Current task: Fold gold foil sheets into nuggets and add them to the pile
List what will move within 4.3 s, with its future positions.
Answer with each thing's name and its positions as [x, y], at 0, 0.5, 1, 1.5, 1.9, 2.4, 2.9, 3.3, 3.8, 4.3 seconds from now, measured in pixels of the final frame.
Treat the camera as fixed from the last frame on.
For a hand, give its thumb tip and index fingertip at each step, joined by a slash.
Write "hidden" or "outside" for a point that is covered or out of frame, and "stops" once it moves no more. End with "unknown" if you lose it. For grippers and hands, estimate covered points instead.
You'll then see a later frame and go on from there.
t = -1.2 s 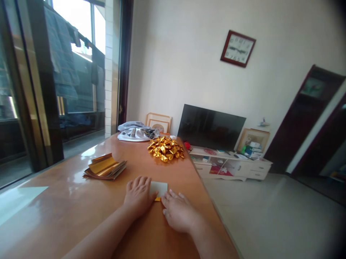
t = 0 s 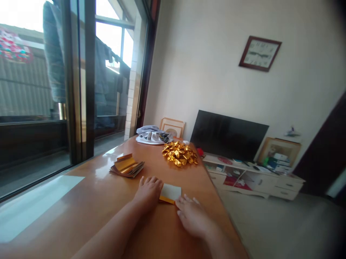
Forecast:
gold foil sheet with white backing: [170, 194] [172, 193] [172, 193] [172, 194] [172, 194] [172, 194] [171, 193] [174, 185] [174, 187] [172, 205]
left hand: [162, 188]/[164, 186] [163, 196]/[164, 197] [162, 194]/[162, 197] [163, 198]/[162, 198] [160, 198]/[162, 198] [162, 199]/[162, 198] [162, 189]/[162, 190] [173, 190]/[173, 189] [172, 188]/[174, 187] [173, 191]/[172, 190]
right hand: [180, 213]/[174, 202] [179, 210]/[174, 203] [179, 206]/[176, 207] [179, 205]/[177, 208] [179, 204]/[177, 208] [179, 200]/[179, 204] [179, 202]/[180, 203] [179, 193]/[181, 196] [186, 186]/[185, 188] [182, 194]/[181, 188]

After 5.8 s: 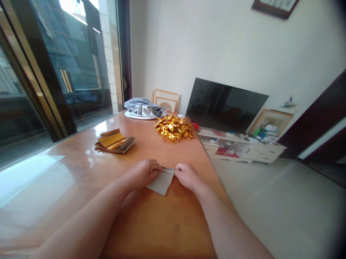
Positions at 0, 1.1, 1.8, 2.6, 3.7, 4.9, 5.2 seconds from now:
gold foil sheet with white backing: [162, 181] [162, 181] [162, 179] [163, 171] [165, 170] [163, 171] [162, 171]
left hand: [155, 173]/[162, 175] [156, 174]/[163, 176] [158, 195]/[162, 173] [166, 178]/[164, 175] [160, 169]/[160, 170] [157, 172]/[159, 170] [153, 174]/[157, 169]
right hand: [176, 173]/[177, 177] [178, 176]/[176, 175] [174, 189]/[172, 184] [175, 176]/[178, 182] [173, 170]/[173, 173] [160, 189]/[163, 175] [160, 187]/[163, 175]

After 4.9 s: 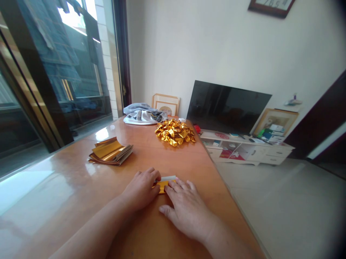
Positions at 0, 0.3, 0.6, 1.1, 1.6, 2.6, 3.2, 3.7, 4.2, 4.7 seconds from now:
left hand: [157, 186]/[159, 184] [153, 188]/[157, 183] [151, 187]/[156, 182] [154, 186]/[157, 187] [155, 186]/[158, 187] [155, 186]/[158, 186] [156, 185]/[159, 190] [155, 187]/[157, 195] [163, 186]/[161, 188] [161, 190]/[160, 189]
right hand: [161, 209]/[163, 189] [161, 207]/[164, 189] [161, 207]/[164, 189] [162, 207]/[165, 186] [161, 209]/[167, 187] [161, 209]/[168, 188] [161, 209]/[167, 188] [160, 217]/[169, 187] [156, 233]/[169, 187] [162, 231]/[174, 187]

